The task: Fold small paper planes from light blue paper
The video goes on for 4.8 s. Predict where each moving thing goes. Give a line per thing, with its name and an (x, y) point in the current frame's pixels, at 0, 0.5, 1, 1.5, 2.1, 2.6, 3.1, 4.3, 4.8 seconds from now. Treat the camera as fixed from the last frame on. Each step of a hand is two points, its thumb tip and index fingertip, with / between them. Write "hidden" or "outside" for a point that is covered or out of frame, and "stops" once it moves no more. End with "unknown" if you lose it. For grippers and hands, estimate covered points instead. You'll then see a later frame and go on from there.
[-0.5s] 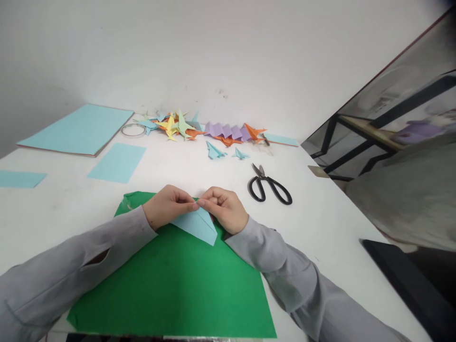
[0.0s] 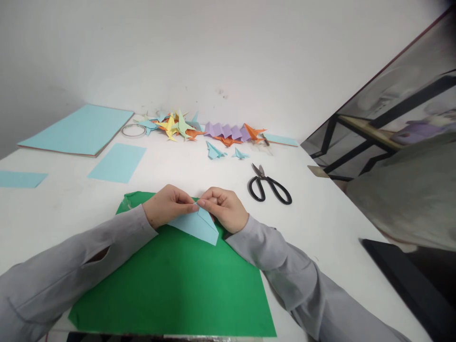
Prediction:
partly folded light blue paper plane: (197, 224) (196, 225) (195, 226) (196, 224) (197, 224) (198, 222) (200, 223) (208, 215) (204, 218)
left hand: (201, 208)/(193, 215) (200, 209)/(193, 216) (200, 211)/(194, 216) (200, 206)/(189, 214) (201, 206)/(192, 215) (200, 204)/(188, 213) (204, 206)/(194, 215) (191, 196)/(190, 204) (191, 212)/(194, 215)
right hand: (197, 201)/(202, 206) (197, 198)/(202, 208) (196, 199)/(203, 210) (196, 200)/(203, 208) (197, 199)/(202, 207) (197, 199)/(204, 204) (198, 198)/(204, 206) (207, 193)/(214, 199) (202, 197)/(208, 204)

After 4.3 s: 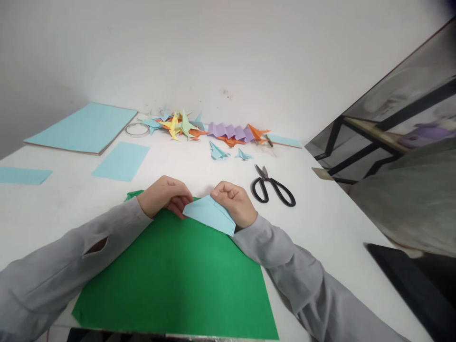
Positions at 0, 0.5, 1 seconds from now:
partly folded light blue paper plane: (210, 214) (206, 217) (200, 229)
left hand: (194, 195)/(192, 202) (193, 211)/(196, 214) (200, 208)/(195, 217)
right hand: (210, 192)/(216, 199) (204, 196)/(210, 203) (200, 203)/(205, 210)

